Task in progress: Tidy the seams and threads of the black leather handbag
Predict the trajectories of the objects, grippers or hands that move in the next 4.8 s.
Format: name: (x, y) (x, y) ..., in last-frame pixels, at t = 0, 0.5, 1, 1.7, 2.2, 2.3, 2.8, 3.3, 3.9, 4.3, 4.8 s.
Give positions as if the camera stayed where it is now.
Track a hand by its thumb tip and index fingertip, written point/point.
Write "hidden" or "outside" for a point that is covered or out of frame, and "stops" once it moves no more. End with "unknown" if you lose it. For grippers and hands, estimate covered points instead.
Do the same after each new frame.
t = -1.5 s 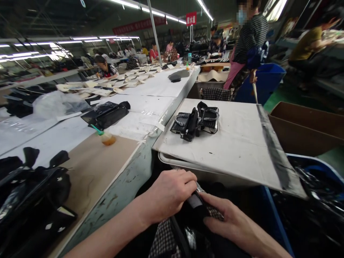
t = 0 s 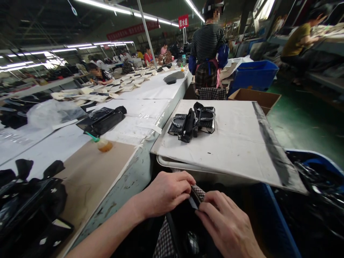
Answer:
black leather handbag: (188, 229) (186, 228) (189, 227) (195, 224) (198, 230) (198, 231) (200, 232) (192, 219) (189, 220) (189, 216) (187, 214)
left hand: (189, 195)/(190, 199) (190, 192)/(191, 196) (189, 190)/(189, 195) (198, 184)/(194, 185) (200, 186)/(196, 185) (200, 187)/(197, 186) (198, 189)/(196, 190) (180, 200)/(181, 185) (185, 187)/(189, 192) (184, 183)/(186, 190) (184, 184)/(184, 190)
right hand: (204, 209)/(200, 214) (204, 208)/(201, 213) (207, 203)/(204, 210) (207, 197)/(199, 191) (208, 203)/(204, 205) (209, 208)/(212, 217) (202, 199)/(199, 195) (198, 192)/(193, 186) (198, 191)/(189, 181) (198, 188)/(188, 183) (196, 191)/(188, 186)

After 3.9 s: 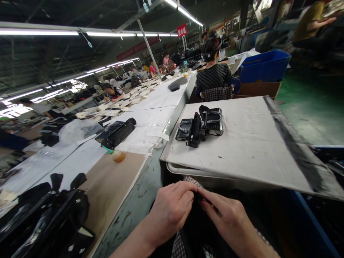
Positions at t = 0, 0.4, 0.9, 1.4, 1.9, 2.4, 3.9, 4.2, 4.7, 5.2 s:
black leather handbag: (198, 232) (198, 228) (196, 226) (194, 240) (193, 239) (195, 241) (192, 244) (191, 242) (195, 243) (194, 247)
left hand: (191, 197)/(196, 202) (191, 192)/(193, 199) (191, 194)/(191, 200) (189, 201)/(187, 193) (175, 211)/(175, 209) (176, 211)/(182, 215) (174, 213)/(177, 215) (175, 212)/(180, 214) (178, 212)/(185, 215) (182, 206)/(176, 221)
right hand: (206, 201)/(196, 190) (205, 198)/(195, 192) (204, 200)/(196, 195) (197, 210)/(191, 198) (193, 199)/(189, 195) (199, 198)/(188, 194) (184, 207)/(185, 213) (186, 201)/(185, 209) (188, 199)/(188, 206) (189, 204)/(188, 209)

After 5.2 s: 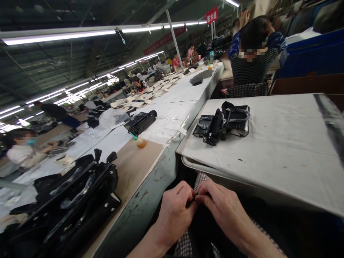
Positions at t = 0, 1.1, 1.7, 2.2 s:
left hand: (196, 196)/(189, 207) (200, 198)/(203, 198) (200, 195)/(199, 199) (191, 196)/(202, 194)
right hand: (202, 196)/(201, 200) (207, 198)/(204, 197) (203, 194)/(205, 198) (208, 195)/(200, 190)

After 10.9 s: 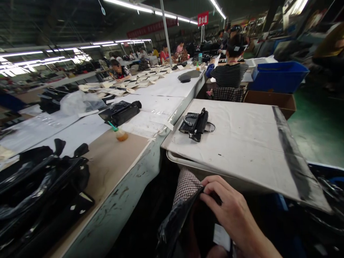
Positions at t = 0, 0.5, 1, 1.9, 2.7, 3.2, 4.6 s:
black leather handbag: (193, 229) (187, 232) (175, 235) (181, 228) (189, 230) (189, 215) (201, 226)
right hand: (203, 193)/(207, 200) (194, 187)/(200, 198) (191, 187)/(198, 197) (192, 190)/(196, 199) (201, 196)/(209, 205) (199, 193)/(208, 168) (214, 219)/(208, 185)

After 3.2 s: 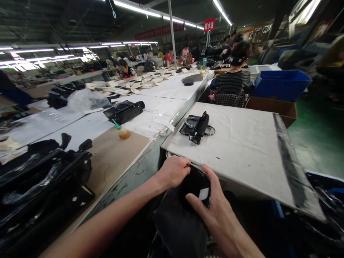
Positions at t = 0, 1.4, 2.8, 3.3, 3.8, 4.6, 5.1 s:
black leather handbag: (184, 211) (194, 221) (191, 218) (193, 218) (188, 220) (182, 212) (181, 211)
left hand: (188, 170)/(192, 171) (207, 187)/(208, 189) (200, 192)/(200, 198) (198, 189)/(197, 195) (195, 191)/(193, 187) (179, 190)/(179, 186) (181, 188)/(180, 186)
right hand: (194, 191)/(204, 168) (207, 217)/(203, 184) (206, 199)/(198, 187) (206, 199)/(199, 185) (205, 203)/(197, 188) (189, 189)/(182, 184) (189, 188)/(181, 182)

